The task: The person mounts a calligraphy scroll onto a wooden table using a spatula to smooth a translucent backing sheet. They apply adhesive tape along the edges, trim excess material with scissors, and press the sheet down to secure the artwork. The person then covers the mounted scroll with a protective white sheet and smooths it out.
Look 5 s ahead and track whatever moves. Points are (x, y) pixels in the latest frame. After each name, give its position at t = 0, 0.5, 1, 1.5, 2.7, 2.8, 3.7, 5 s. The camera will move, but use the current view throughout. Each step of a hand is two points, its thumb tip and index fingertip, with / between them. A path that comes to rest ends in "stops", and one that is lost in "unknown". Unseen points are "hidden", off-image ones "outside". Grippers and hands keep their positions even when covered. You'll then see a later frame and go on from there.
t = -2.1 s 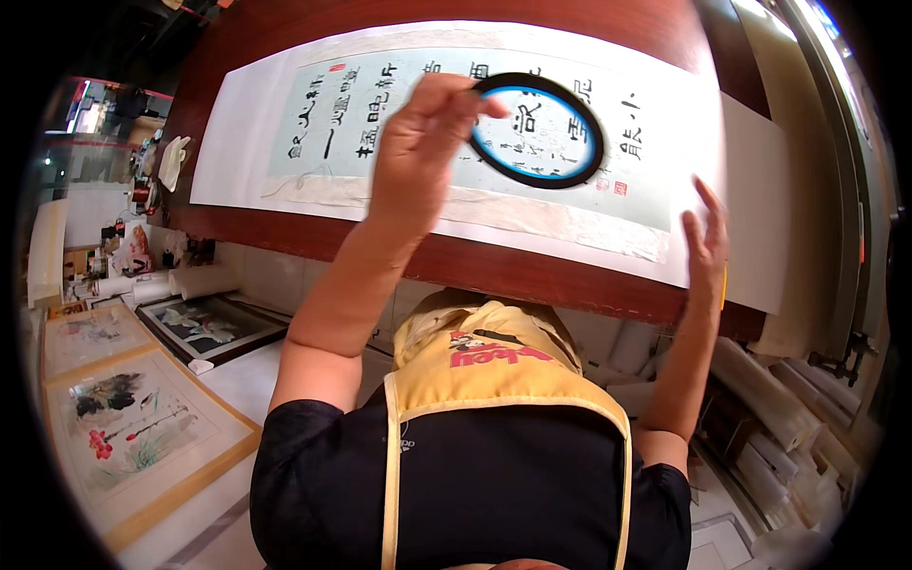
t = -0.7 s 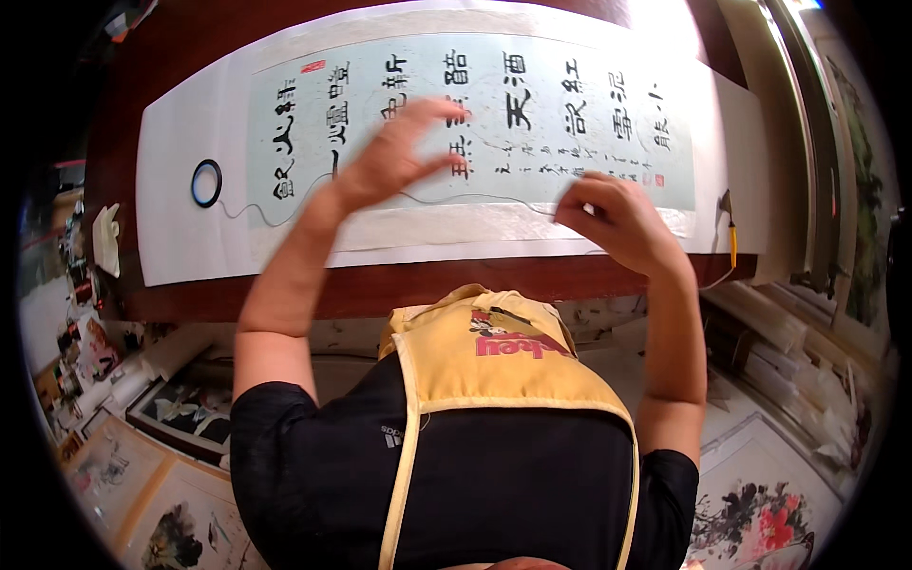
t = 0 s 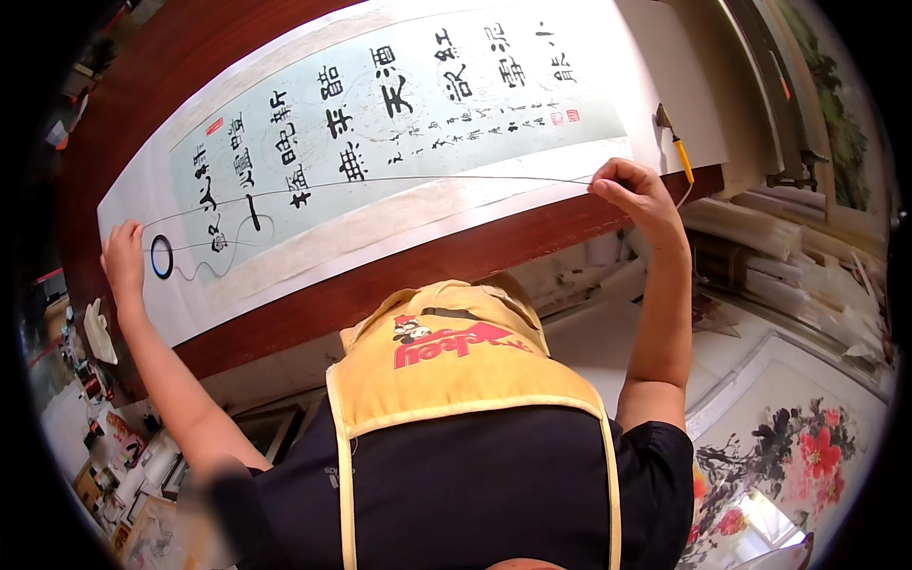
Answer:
yellow-handled spatula iron: (675, 141) (675, 141) (675, 141) (675, 141) (675, 141) (675, 141) (665, 142) (647, 159)
left hand: (140, 233)/(139, 222) (585, 187)/(571, 173) (598, 183)/(594, 195) (598, 179)/(596, 192) (605, 143)/(597, 146) (605, 144)/(599, 148) (598, 144)/(595, 150) (566, 150)/(559, 153)
right hand: (593, 182)/(594, 189) (577, 179)/(578, 179) (646, 162)/(641, 171) (622, 158)/(615, 162) (686, 148)/(689, 143) (686, 151)/(689, 147) (671, 150)/(672, 151) (658, 167)/(667, 167)

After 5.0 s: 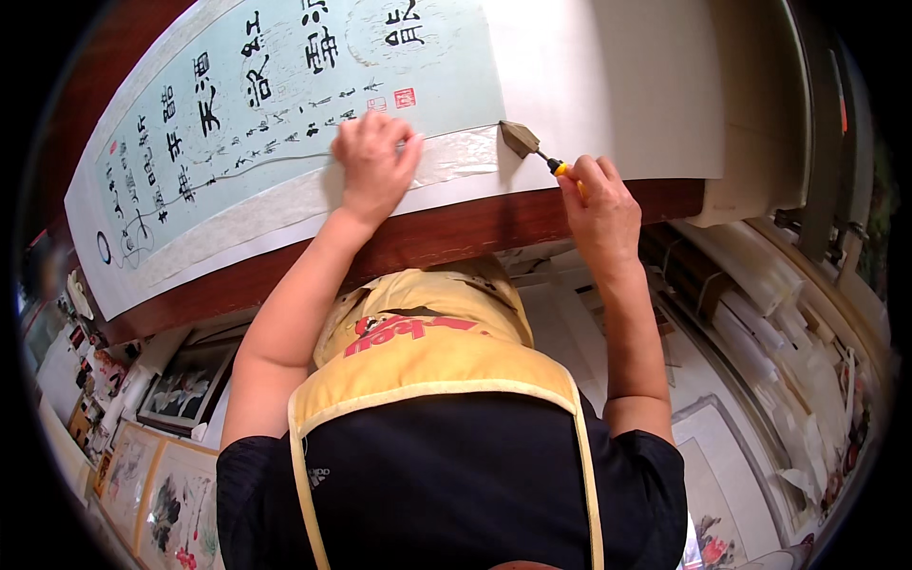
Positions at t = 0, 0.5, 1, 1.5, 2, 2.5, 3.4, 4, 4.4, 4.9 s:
yellow-handled spatula iron: (549, 161) (552, 163) (518, 161) (493, 162) (497, 164) (411, 178) (370, 189) (325, 199) (335, 197) (274, 217)
left hand: (417, 141)/(405, 145) (331, 166)/(325, 173) (332, 166)/(326, 173) (287, 177)/(281, 185) (273, 187)/(267, 193) (268, 187)/(263, 193) (221, 210)/(216, 218) (201, 221)/(197, 226) (184, 231)/(180, 237) (184, 230)/(180, 234)
right hand: (565, 177)/(579, 180) (569, 177)/(581, 179) (535, 176)/(548, 178) (510, 176)/(523, 178) (511, 177)/(523, 177) (422, 191)/(435, 191) (381, 203)/(393, 200) (333, 213)/(342, 212) (343, 213)/(354, 211) (280, 230)/(284, 227)

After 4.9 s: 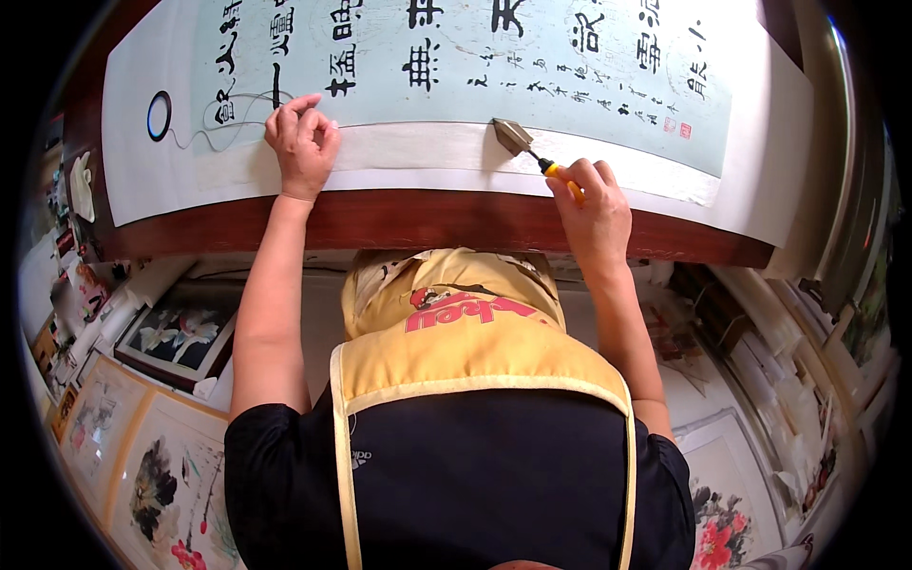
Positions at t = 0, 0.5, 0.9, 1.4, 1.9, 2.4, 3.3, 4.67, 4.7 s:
yellow-handled spatula iron: (542, 162) (535, 165) (506, 168) (409, 157) (389, 157) (394, 158) (309, 162) (339, 178) (335, 178)
left hand: (332, 125)/(325, 128) (248, 139)/(243, 144) (240, 143)/(235, 147) (243, 143)/(238, 146) (213, 150)/(208, 154) (197, 157)/(191, 161) (175, 164)/(171, 169) (248, 146)/(239, 146) (243, 147)/(236, 145)
right hand: (553, 180)/(568, 180) (544, 184)/(558, 188) (514, 184)/(531, 187) (421, 174)/(434, 174) (398, 175)/(410, 174) (401, 177)/(414, 177) (316, 179)/(326, 178) (340, 200)/(352, 202) (337, 200)/(349, 201)

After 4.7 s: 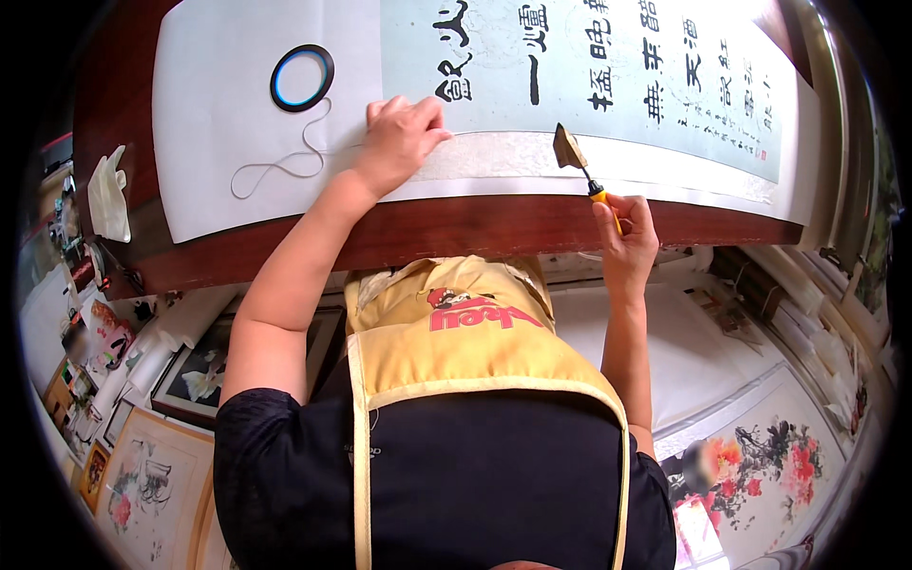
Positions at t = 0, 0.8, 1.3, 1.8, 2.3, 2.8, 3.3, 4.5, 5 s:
black tape roll with blue core: (302, 78) (302, 78) (302, 78) (302, 78) (302, 78) (302, 78) (302, 78) (301, 90) (48, 282)
yellow-handled spatula iron: (591, 184) (575, 179) (560, 173) (555, 167) (492, 162) (495, 163) (466, 160) (444, 162) (450, 160)
left hand: (447, 137)/(435, 133) (439, 139)/(434, 134) (362, 138)/(354, 143) (362, 141)/(353, 147) (361, 140)/(351, 147) (349, 142)/(340, 149) unknown
right hand: (598, 205)/(608, 206) (584, 199)/(593, 199) (575, 190)/(584, 190) (570, 183)/(581, 186) (509, 178)/(521, 179) (510, 178)/(523, 179) (483, 175)/(496, 175) (462, 175)/(475, 172) (470, 172)/(481, 169)

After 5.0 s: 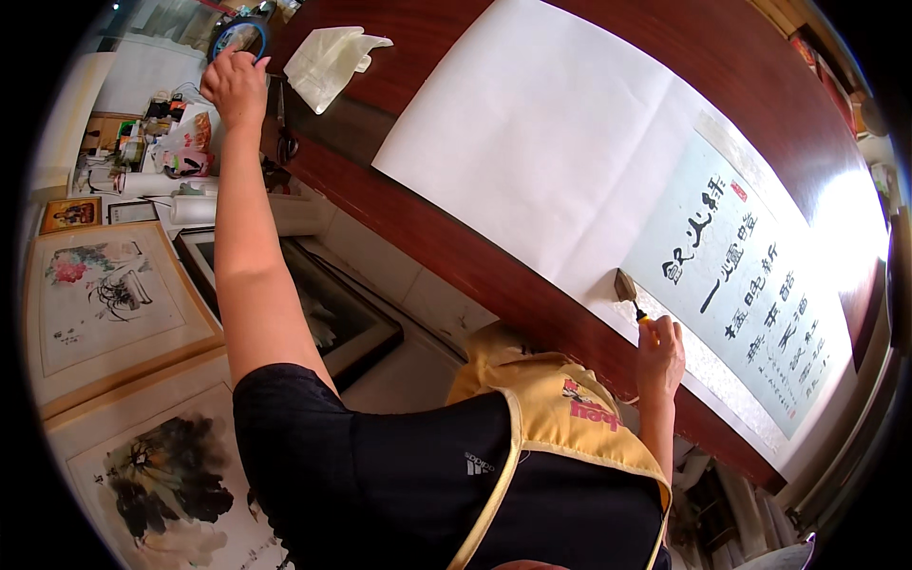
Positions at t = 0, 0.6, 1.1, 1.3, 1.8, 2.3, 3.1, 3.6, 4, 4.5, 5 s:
black tape roll with blue core: (238, 44) (316, 119) hidden hidden hidden hidden (343, 72) stops
yellow-handled spatula iron: (638, 311) (639, 313) (734, 403) (755, 429) (778, 458) (781, 447) hidden hidden hidden (791, 464) (791, 464)
large cream silk sheet: (331, 64) (331, 64) (331, 64) (331, 64) (331, 64) (331, 64) (331, 64) (311, 48) (262, 44) outside (649, 108)
left hand: (270, 64)/(256, 62) (313, 111)/(301, 109) (424, 85)/(393, 58) (624, 186)/(628, 153) (718, 337)/(736, 307) (725, 341)/(735, 303) (402, 65)/(373, 67) (333, 34)/(322, 31) (256, 40)/(255, 31) outside (613, 263)/(633, 253)
right hand: (645, 327)/(652, 330) (648, 334)/(656, 338) (733, 415)/(733, 421) (754, 439)/(752, 445) (777, 468)/(776, 471) (777, 445)/(782, 453) (701, 298)/(712, 283) (709, 308)/(716, 302) (704, 315)/(710, 308) (693, 324)/(699, 316) (661, 279)/(676, 268)

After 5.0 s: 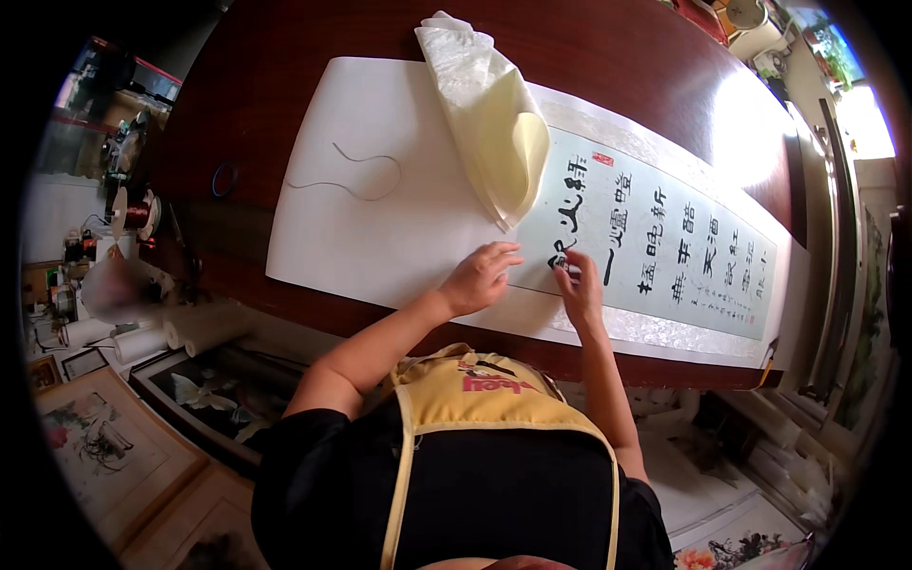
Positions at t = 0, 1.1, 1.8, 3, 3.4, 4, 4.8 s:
large cream silk sheet: (489, 121) (522, 138) (545, 215) (549, 213) (555, 215) (646, 263) (423, 202)
smaller cream silk sheet: hidden hidden hidden (724, 231) (705, 221) stops
left hand: (502, 275)/(518, 258) (449, 237)/(425, 222) (468, 252)/(472, 247) (424, 246)/(421, 233) (479, 261)/(491, 245) (564, 334)/(584, 289) (318, 168)/(319, 181)
right hand: (556, 269)/(568, 252) (617, 151)/(603, 146) (634, 221)/(635, 215) (806, 286)/(802, 282) (631, 304)/(614, 320) (709, 80)/(700, 40) (562, 225)/(591, 218)

